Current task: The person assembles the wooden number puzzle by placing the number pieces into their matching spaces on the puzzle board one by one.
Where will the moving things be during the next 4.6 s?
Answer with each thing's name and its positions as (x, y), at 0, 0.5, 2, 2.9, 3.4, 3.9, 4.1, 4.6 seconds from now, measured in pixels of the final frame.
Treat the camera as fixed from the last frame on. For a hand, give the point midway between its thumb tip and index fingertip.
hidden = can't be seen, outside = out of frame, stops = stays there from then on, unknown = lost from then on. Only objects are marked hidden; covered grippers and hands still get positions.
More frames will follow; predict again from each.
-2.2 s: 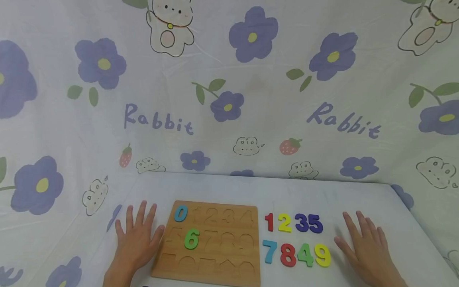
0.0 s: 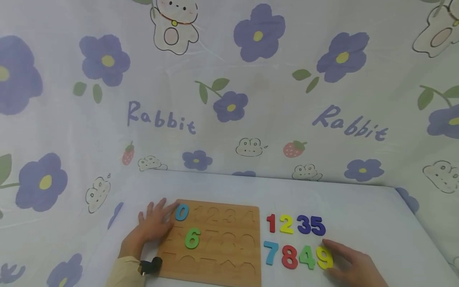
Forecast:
yellow number 9: (324, 257) (326, 257) (260, 237) (247, 245) stops
right hand: (315, 244) (317, 246) (260, 228) (247, 235) (255, 229) (289, 228) (301, 233) (305, 243)

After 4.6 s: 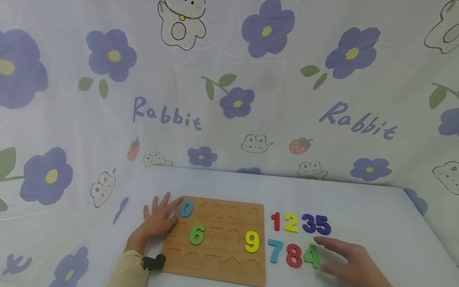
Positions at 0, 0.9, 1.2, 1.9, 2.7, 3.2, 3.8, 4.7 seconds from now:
green number 4: (312, 256) (311, 257) (314, 254) (297, 223) (259, 209) (253, 215) stops
right hand: (310, 241) (306, 245) (310, 242) (297, 213) (263, 201) (256, 206) (254, 208) (278, 218)

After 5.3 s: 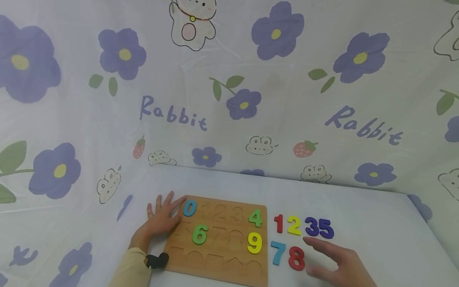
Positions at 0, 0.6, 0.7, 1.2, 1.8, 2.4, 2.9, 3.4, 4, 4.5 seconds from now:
red number 8: (296, 258) (296, 258) (296, 258) (296, 258) (299, 249) (268, 233) (248, 234) (239, 237) (236, 240) (235, 239)
right hand: (299, 241) (294, 246) (293, 246) (292, 247) (294, 239) (268, 223) (249, 223) (240, 227) (236, 230) (242, 225)

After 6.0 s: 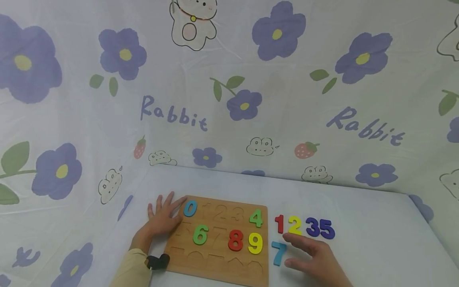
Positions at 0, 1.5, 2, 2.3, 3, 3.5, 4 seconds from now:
blue number 7: (279, 253) (263, 234) (234, 230) (227, 233) (220, 236) stops
right hand: (281, 237) (261, 224) (235, 220) (227, 223) (220, 227) (226, 223) (280, 214)

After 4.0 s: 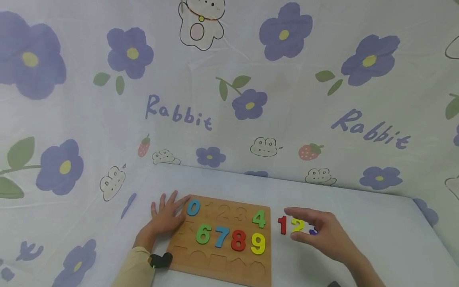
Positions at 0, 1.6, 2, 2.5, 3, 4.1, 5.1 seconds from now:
purple number 5: (331, 230) (331, 230) (330, 231) (335, 229) (308, 231) (219, 217) (189, 226)
right hand: (284, 215) (323, 221) (323, 223) (327, 221) (304, 222) (224, 208) (193, 217)

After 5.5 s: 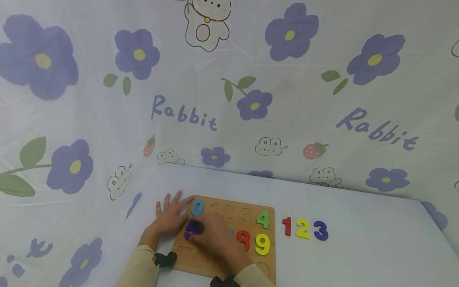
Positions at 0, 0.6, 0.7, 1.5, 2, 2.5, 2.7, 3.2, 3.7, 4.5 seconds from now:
right hand: (196, 219) (194, 220) (194, 220) (217, 208) (256, 202) (296, 205) (307, 207) (322, 216) (316, 220) (317, 221)

